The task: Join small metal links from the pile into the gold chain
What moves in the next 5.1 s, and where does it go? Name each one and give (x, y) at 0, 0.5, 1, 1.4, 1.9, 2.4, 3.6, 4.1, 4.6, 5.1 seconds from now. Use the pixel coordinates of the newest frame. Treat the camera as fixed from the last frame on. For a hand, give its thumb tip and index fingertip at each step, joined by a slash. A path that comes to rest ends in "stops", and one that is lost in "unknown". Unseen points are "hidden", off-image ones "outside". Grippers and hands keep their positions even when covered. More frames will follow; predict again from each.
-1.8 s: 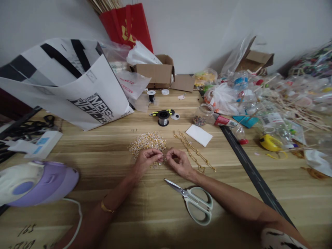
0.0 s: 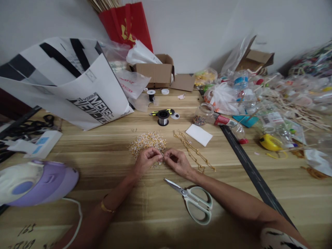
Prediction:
left hand: (164, 156)/(161, 157) (164, 157)/(161, 157) (163, 157)/(162, 158) (163, 156)/(161, 157) (161, 155)/(158, 154) (159, 153)/(155, 152) (162, 158)/(160, 157) (162, 158)/(160, 157) (161, 157)/(159, 156) (157, 152)/(156, 152)

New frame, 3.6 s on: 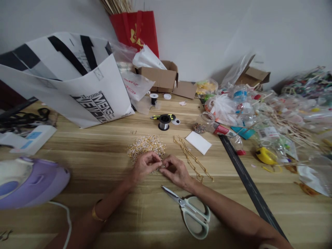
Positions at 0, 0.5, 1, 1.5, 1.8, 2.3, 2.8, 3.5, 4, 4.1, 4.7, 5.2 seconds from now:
short gold chain piece: (162, 165) (162, 165) (161, 165) (163, 162) stops
left hand: (162, 164)/(160, 163) (162, 164)/(160, 163) (161, 163)/(159, 162) (157, 158)/(156, 157) (156, 160)/(156, 163) (157, 165)/(154, 168) (157, 164)/(154, 168) (158, 165)/(156, 168) (159, 164)/(156, 167) (158, 163)/(157, 167) (156, 159)/(157, 162) (159, 160)/(158, 160)
right hand: (161, 170)/(164, 168) (162, 169)/(163, 167) (164, 166)/(163, 167) (166, 163)/(164, 166) (168, 161)/(167, 164) (167, 162)/(166, 164) (168, 160)/(167, 163) (167, 160)/(166, 162) (167, 160)/(166, 162) (167, 160)/(166, 162) (168, 160)/(167, 162) (166, 162)/(165, 164)

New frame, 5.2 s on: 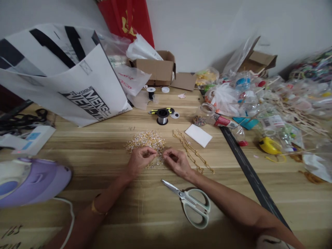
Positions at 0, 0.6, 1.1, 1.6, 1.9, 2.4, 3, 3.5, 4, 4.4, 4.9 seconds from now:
left hand: (157, 154)/(157, 155) (159, 156)/(159, 155) (159, 156)/(159, 155) (157, 156)/(158, 157) (156, 155)/(157, 158) (152, 156)/(152, 160) (153, 165)/(151, 169) (153, 160)/(152, 165) (152, 160)/(153, 161) (152, 154)/(152, 152) (133, 137)/(133, 136)

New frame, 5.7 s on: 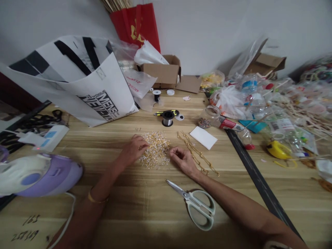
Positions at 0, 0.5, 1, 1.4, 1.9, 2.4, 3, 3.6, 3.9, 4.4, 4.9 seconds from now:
left hand: (148, 146)/(149, 148) (155, 151)/(154, 154) (155, 148)/(154, 151) (156, 148)/(154, 148) (162, 151)/(160, 150) (165, 154)/(163, 151) (166, 155)/(163, 153) (163, 158)/(162, 153) (159, 158)/(158, 152) (121, 143)/(123, 142) (151, 151)/(154, 149)

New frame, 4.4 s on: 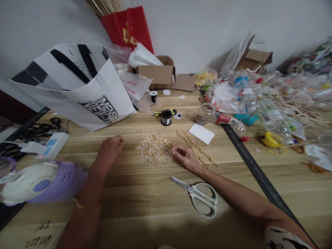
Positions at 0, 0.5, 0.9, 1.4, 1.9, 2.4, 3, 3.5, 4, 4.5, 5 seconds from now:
left hand: (123, 145)/(125, 144) (153, 150)/(156, 148) (171, 164)/(169, 158) (171, 156)/(168, 159) (171, 157)/(169, 159) (169, 155)/(168, 158) (166, 155)/(167, 158) stops
right hand: (173, 153)/(173, 155) (172, 156)/(172, 158) (170, 160)/(168, 162) (171, 156)/(170, 159) (170, 154)/(171, 158) (170, 154)/(171, 157) (169, 157)/(172, 160) stops

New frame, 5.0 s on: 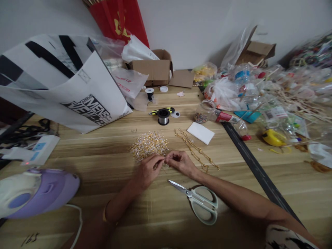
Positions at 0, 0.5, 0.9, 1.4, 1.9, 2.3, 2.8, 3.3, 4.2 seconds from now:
left hand: (163, 161)/(166, 161) (164, 162)/(165, 163) (163, 160)/(163, 164) (161, 156)/(161, 161) (161, 156)/(161, 160) (161, 156)/(161, 160) (162, 156)/(162, 160) (163, 160)/(163, 161) (169, 167)/(166, 170)
right hand: (165, 160)/(167, 162) (165, 162)/(167, 164) (165, 161)/(167, 164) (167, 157)/(168, 159) (167, 166)/(165, 164) (165, 171)/(160, 171) (166, 170)/(160, 169) (165, 162)/(164, 164) (166, 162)/(167, 164)

